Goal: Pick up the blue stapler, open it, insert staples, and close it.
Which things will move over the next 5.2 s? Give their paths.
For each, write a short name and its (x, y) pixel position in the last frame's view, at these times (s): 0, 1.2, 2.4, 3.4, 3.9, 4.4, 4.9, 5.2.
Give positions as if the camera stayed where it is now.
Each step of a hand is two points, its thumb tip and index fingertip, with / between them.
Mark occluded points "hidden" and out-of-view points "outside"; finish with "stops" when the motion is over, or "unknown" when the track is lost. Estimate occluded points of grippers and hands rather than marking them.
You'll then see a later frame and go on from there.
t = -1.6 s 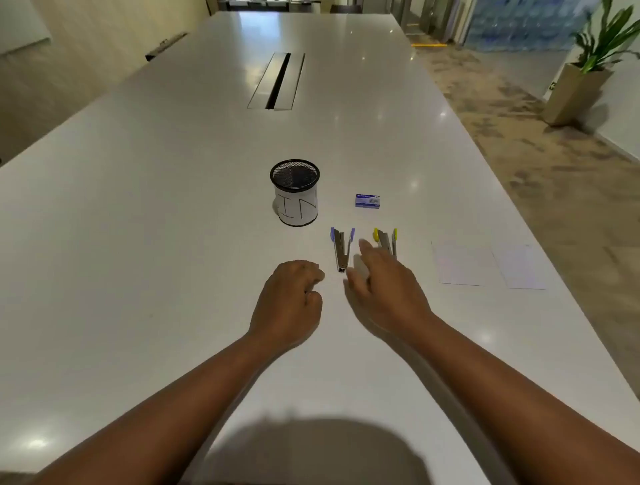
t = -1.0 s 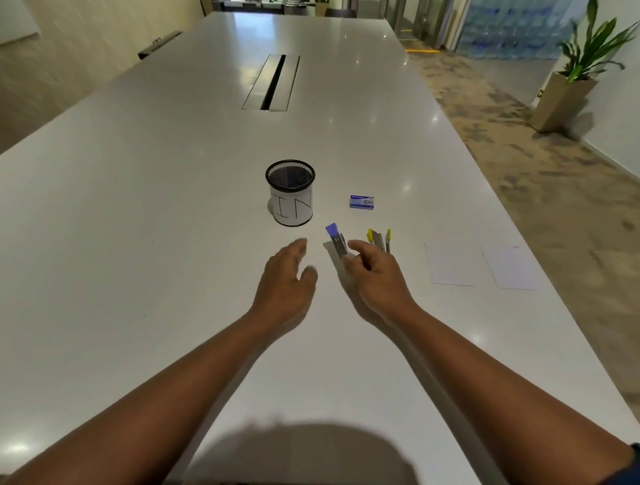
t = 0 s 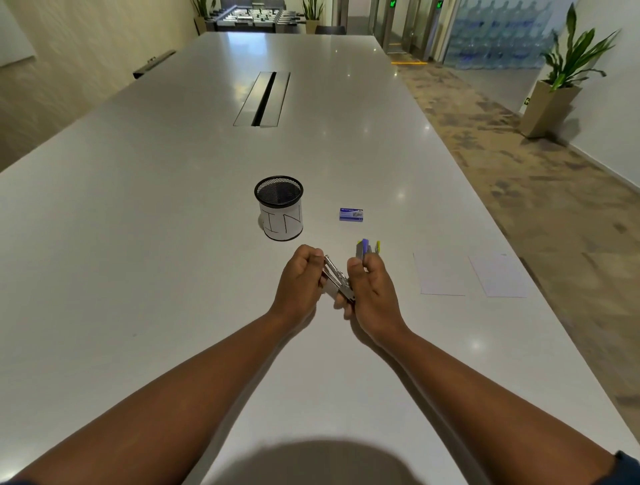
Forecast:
blue stapler: (345, 280) (349, 296) (345, 301) stops
left hand: (319, 255)/(323, 267) (316, 256)/(329, 251) (349, 225)/(340, 201) (350, 219)/(351, 212) stops
right hand: (352, 258)/(349, 273) (356, 308)/(361, 322) (378, 219)/(375, 212) (364, 221)/(362, 214) (378, 214)/(368, 215) (371, 212)/(366, 215) (365, 217)/(368, 213) (368, 212)/(371, 212)

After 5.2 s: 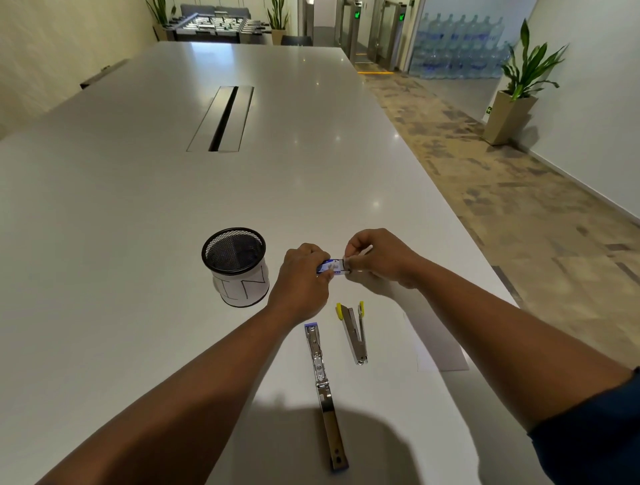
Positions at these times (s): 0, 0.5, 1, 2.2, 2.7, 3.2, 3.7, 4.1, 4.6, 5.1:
short strip of staples: (364, 251) (345, 287) (344, 288) (344, 288) (344, 288) (342, 281) hidden hidden hidden hidden
left hand: (330, 268)/(329, 260) (330, 269)/(329, 259) (331, 268)/(331, 260) (333, 270)/(331, 259) (330, 270)/(327, 255) (335, 275)/(340, 268) (325, 318)/(327, 306) (299, 334)/(310, 326) (295, 340)/(311, 326) (291, 343)/(311, 333)
right hand: (347, 263)/(350, 262) (351, 292)/(346, 288) (350, 264)/(350, 270) (349, 270)/(345, 273) (349, 291)/(347, 281) (347, 289)/(345, 281) (332, 342)/(332, 328) (321, 383)/(329, 370) (307, 393)/(306, 325) (308, 391)/(306, 337)

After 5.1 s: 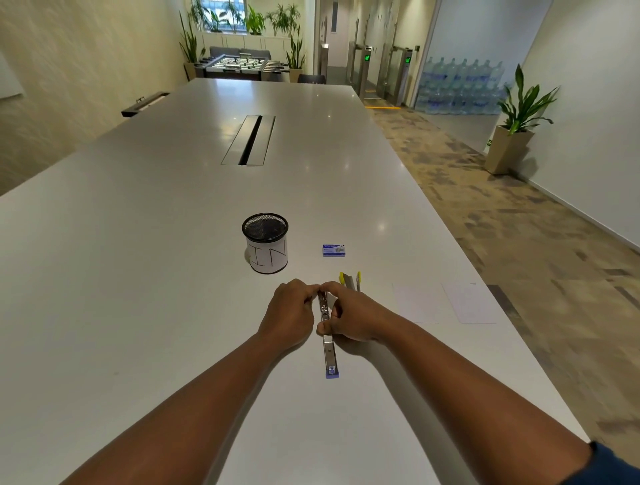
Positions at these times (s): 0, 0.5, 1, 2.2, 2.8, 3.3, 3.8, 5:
blue stapler: (327, 331) (327, 331) (326, 331) (329, 336) (328, 335) (326, 335) (327, 333) (327, 311)
left hand: (305, 297)/(320, 292) (308, 292)/(322, 287) (310, 301)/(322, 309) (324, 295)/(329, 289) (321, 303)/(327, 289) (319, 294)/(322, 292) (315, 293)/(315, 297) (316, 286)/(312, 274)
right hand: (317, 328)/(317, 293) (320, 327)/(324, 304) (320, 326)/(322, 298) (323, 325)/(329, 319) (322, 324)/(328, 320) (322, 323)/(329, 317) (323, 321)/(322, 309) (331, 326)/(337, 292)

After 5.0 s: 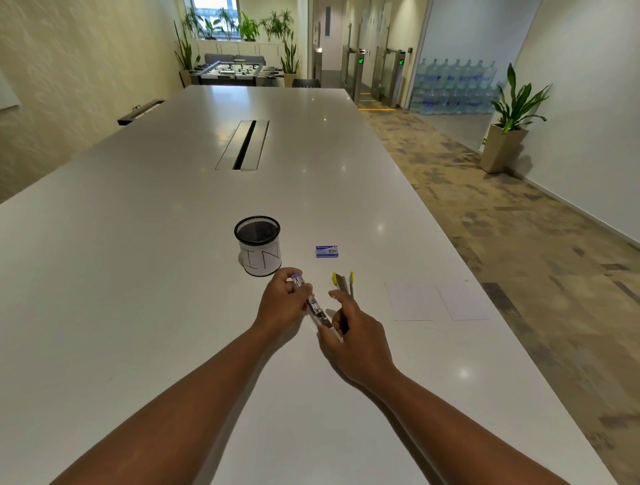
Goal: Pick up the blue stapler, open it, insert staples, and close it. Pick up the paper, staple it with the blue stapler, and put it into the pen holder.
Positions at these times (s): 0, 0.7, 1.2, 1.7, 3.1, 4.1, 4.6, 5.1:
blue stapler: (319, 311) (321, 305) (318, 318) (316, 321) (452, 307) (387, 271) stops
small white paper: (409, 301) (409, 301) (409, 301) (409, 301) (409, 301) (341, 280) (339, 285) (338, 285)
left hand: (309, 287)/(305, 276) (321, 295)/(315, 283) (299, 273)/(311, 303) (299, 275)/(313, 308) (413, 317)/(408, 284) (350, 268)/(346, 257) (342, 268)/(344, 261) (334, 255)/(337, 268)
right hand: (323, 326)/(328, 292) (325, 313)/(322, 299) (314, 322)/(313, 316) (310, 325)/(321, 332) (454, 299)/(446, 315) (354, 270)/(353, 268) (352, 272)/(358, 277) (352, 275)/(357, 277)

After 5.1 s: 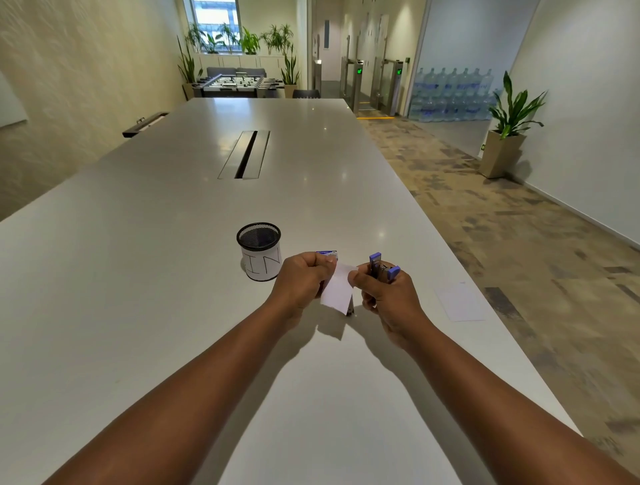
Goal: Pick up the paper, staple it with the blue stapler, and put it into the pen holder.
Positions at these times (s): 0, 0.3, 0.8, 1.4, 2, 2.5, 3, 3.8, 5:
blue stapler: (381, 273) (380, 273) (387, 276) (376, 285) (347, 301) (343, 300) (345, 304) (367, 290) hidden
small white paper: (338, 288) (337, 289) (342, 281) (336, 268) (338, 276) (337, 277) (339, 281) (319, 268) (324, 262)
left hand: (333, 258)/(336, 271) (335, 256)/(321, 288) (328, 269)/(315, 292) (325, 271)/(320, 272) (325, 271)/(324, 276) (324, 273)/(322, 277) (325, 276)/(323, 281) (308, 267)/(303, 272) (308, 257)/(303, 253)
right hand: (350, 277)/(355, 279) (350, 276)/(353, 280) (357, 274)/(360, 275) (357, 276)/(360, 280) (339, 278)/(335, 275) (333, 278)/(329, 273) (332, 279)/(329, 277) (358, 279)/(357, 278) (342, 270)/(336, 245)

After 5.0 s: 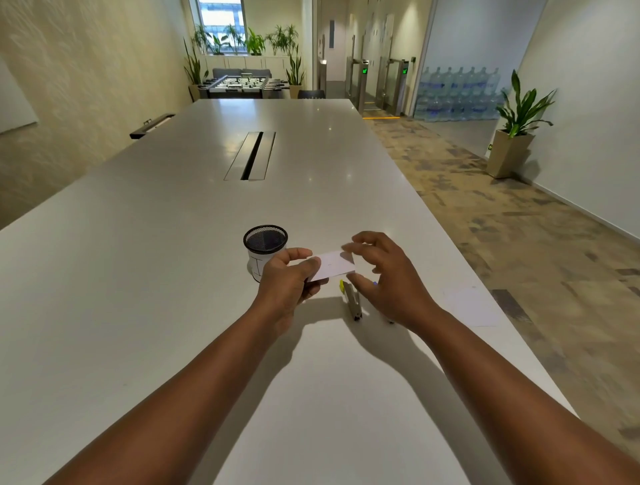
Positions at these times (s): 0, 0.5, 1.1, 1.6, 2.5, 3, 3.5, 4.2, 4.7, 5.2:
small white paper: (331, 265) (342, 242) (346, 231) (344, 227) (341, 220) (338, 227) (340, 235) (338, 241) (339, 235) (338, 234)
left hand: (316, 261)/(311, 257) (327, 242)/(318, 230) (330, 237)/(331, 218) (327, 234)/(333, 212) (324, 233)/(331, 212) (322, 235)/(328, 220) (325, 250)/(333, 227) (320, 249)/(329, 240) (321, 240)/(330, 236) (319, 230)/(330, 237)
right hand: (350, 275)/(345, 249) (362, 244)/(363, 226) (368, 238)/(363, 221) (361, 240)/(360, 219) (364, 230)/(362, 205) (360, 236)/(356, 226) (361, 240)/(357, 224) (358, 244)/(355, 235) (359, 242)/(355, 235) (363, 234)/(357, 235)

